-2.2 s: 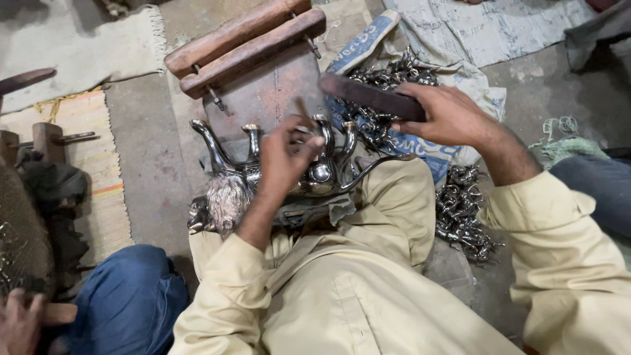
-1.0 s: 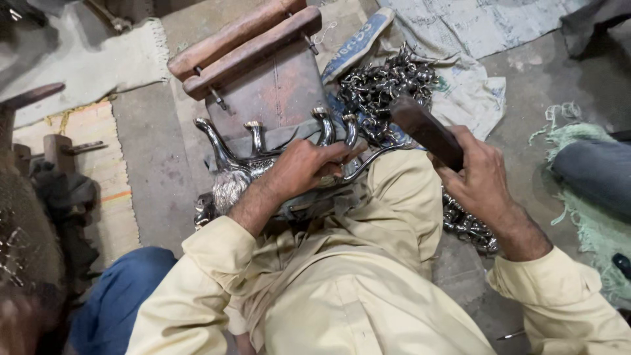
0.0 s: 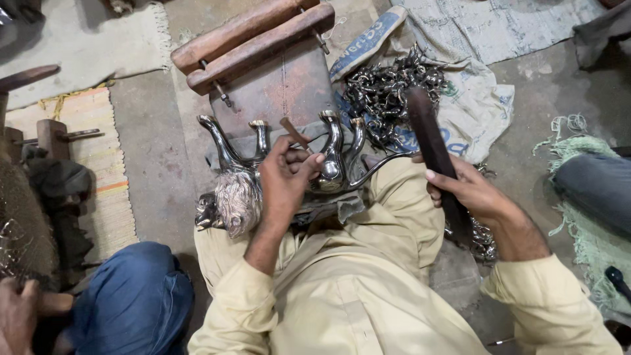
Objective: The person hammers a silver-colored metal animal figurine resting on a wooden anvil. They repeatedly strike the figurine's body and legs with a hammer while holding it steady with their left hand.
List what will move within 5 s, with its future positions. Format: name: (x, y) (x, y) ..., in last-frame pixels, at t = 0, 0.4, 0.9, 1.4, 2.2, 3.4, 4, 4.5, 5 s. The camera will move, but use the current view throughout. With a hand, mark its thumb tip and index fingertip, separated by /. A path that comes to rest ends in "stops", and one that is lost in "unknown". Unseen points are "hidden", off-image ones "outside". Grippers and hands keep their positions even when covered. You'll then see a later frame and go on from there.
dark wooden mallet stick: (439, 163) (379, 117) (401, 107) (411, 111) (390, 76) (445, 137) (410, 65) (360, 80) (357, 78)
small rusty chisel: (297, 137) (300, 143) (336, 145) (321, 145) (315, 139) (349, 139) (328, 135) (305, 143) (295, 143)
left hand: (320, 155)/(310, 142) (320, 156)/(304, 148) (339, 166)/(333, 141) (328, 157)/(318, 134) (328, 159)/(316, 139) (345, 168)/(348, 146) (334, 162)/(327, 140) (322, 160)/(308, 153) (313, 158)/(301, 159)
right hand: (427, 178)/(416, 165) (371, 142)/(373, 109) (416, 130)/(405, 103) (409, 128)/(402, 100) (395, 96)/(371, 69) (432, 158)/(441, 137) (403, 104)/(409, 75) (385, 100)/(358, 77) (364, 95)/(331, 66)

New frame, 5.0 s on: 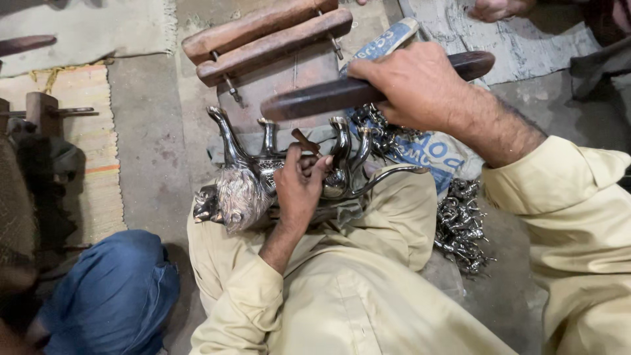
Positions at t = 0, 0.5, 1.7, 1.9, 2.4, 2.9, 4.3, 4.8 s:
dark wooden mallet stick: (380, 87) (393, 87) (448, 154) (449, 148) (437, 132) (410, 94) (426, 116) (380, 77)
small rusty chisel: (309, 145) (322, 145) (368, 146) (371, 149) (354, 144) (330, 139) (348, 143) (325, 139)
left hand: (325, 160)/(313, 161) (334, 161)/(323, 149) (362, 165)/(367, 141) (360, 172)/(368, 147) (350, 165)/(349, 144) (339, 161)/(328, 149) (343, 166)/(346, 143) (336, 161)/(324, 143)
right hand: (384, 103)/(357, 73) (393, 103)/(372, 77) (441, 171)/(450, 149) (444, 166)/(449, 141) (435, 143)/(435, 114) (409, 105)/(393, 77) (429, 139)/(427, 109) (399, 105)/(379, 76)

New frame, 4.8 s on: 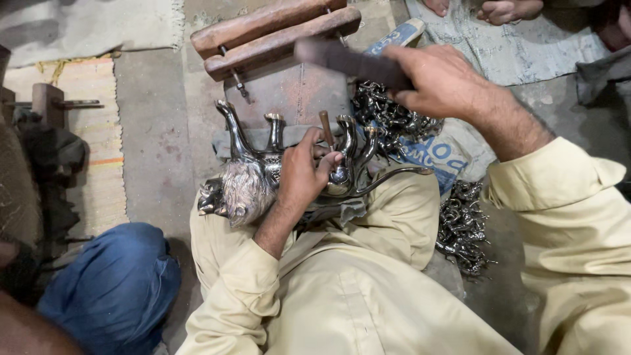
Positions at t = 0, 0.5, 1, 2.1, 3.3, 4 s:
dark wooden mallet stick: (385, 71) (372, 70) (427, 140) (415, 98) (445, 185) (452, 157)
small rusty chisel: (327, 133) (320, 137) (365, 135) (334, 136) (374, 141) (376, 134)
left hand: (338, 156)/(326, 138) (336, 157)/(321, 148) (363, 164)/(362, 143) (348, 152)/(335, 136) (368, 163)/(375, 141) (368, 154)/(370, 135)
right hand: (403, 100)/(383, 69) (395, 96)/(371, 74) (415, 167)/(413, 146) (416, 122)/(413, 90) (445, 202)/(448, 179) (435, 173)/(448, 155)

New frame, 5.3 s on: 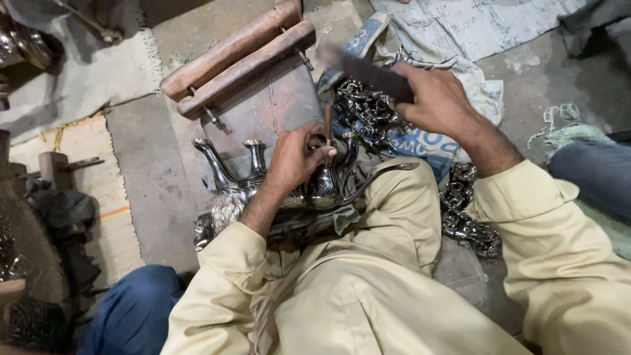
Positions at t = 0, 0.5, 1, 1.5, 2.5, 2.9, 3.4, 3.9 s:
dark wooden mallet stick: (392, 84) (428, 128) (440, 154) (415, 99) (439, 147) (441, 136) (399, 91) (420, 108)
small rusty chisel: (328, 128) (356, 141) (346, 136) (330, 128) (361, 143) (346, 135) (331, 133) (338, 135)
left hand: (336, 152)/(327, 132) (345, 166)/(353, 142) (339, 160)/(345, 136) (334, 155)/(329, 134) (348, 169)/(356, 147) (341, 159)/(346, 143) (333, 161)/(328, 141) (341, 162)/(336, 143)
right hand: (400, 109)/(394, 78) (426, 149)/(430, 121) (437, 173)/(440, 153) (416, 112)/(398, 83) (434, 163)/(438, 140) (435, 161)/(441, 140) (412, 116)/(405, 88) (421, 124)/(413, 99)

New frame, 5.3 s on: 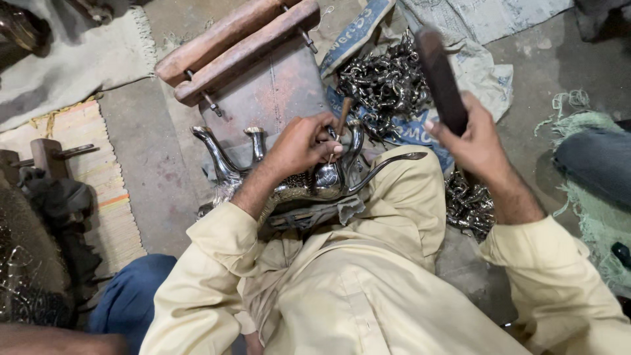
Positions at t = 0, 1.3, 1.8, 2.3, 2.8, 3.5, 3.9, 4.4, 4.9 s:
dark wooden mallet stick: (449, 104) (463, 140) (432, 121) (416, 99) (441, 123) (447, 100) (409, 85) (416, 92) (452, 149)
small rusty chisel: (341, 120) (372, 143) (350, 131) (331, 127) (361, 133) (347, 126) (327, 129) (338, 126) (372, 144)
left hand: (341, 148)/(338, 128) (355, 167)/(368, 145) (346, 156)/(343, 137) (337, 151)/(327, 137) (351, 158)/(358, 134) (347, 155)/(344, 139) (335, 153)/(325, 138) (343, 151)/(334, 130) (357, 168)/(367, 145)
right hand: (427, 126)/(441, 106) (440, 164)/(449, 135) (433, 134)/(432, 100) (420, 113)/(403, 82) (443, 142)/(441, 117) (435, 132)/(443, 105) (413, 104)/(398, 74) (431, 114)/(415, 80) (448, 167)/(453, 138)

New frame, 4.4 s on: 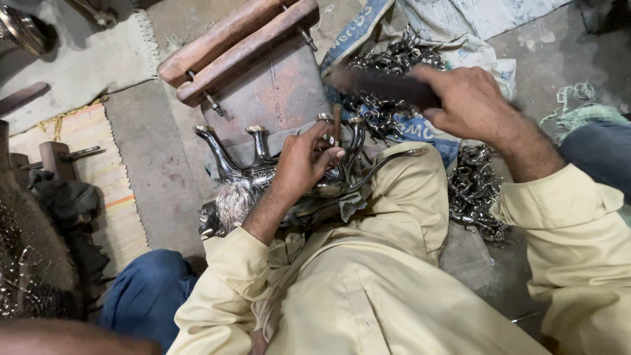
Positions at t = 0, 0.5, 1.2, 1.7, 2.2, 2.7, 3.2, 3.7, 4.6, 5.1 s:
dark wooden mallet stick: (414, 91) (452, 147) (414, 86) (409, 114) (440, 120) (464, 155) (449, 138) (404, 71) (450, 130) (479, 177)
small rusty chisel: (336, 126) (371, 144) (339, 131) (338, 129) (357, 135) (377, 153) (358, 137) (331, 136) (367, 142) (384, 168)
left hand: (342, 152)/(332, 131) (357, 168)/(366, 145) (342, 158)/(335, 139) (345, 157)/(336, 133) (355, 164)/(353, 140) (362, 177)/(377, 151) (353, 162)/(356, 136) (338, 161)/(326, 147) (359, 169)/(363, 139) (361, 184)/(380, 167)
right hand: (430, 113)/(413, 78) (449, 165)/(453, 136) (423, 110)/(424, 81) (406, 139)/(405, 108) (444, 135)/(435, 106) (439, 171)/(451, 146) (435, 160)/(448, 136) (412, 105)/(404, 73) (453, 150)/(455, 123) (439, 193)/(455, 173)

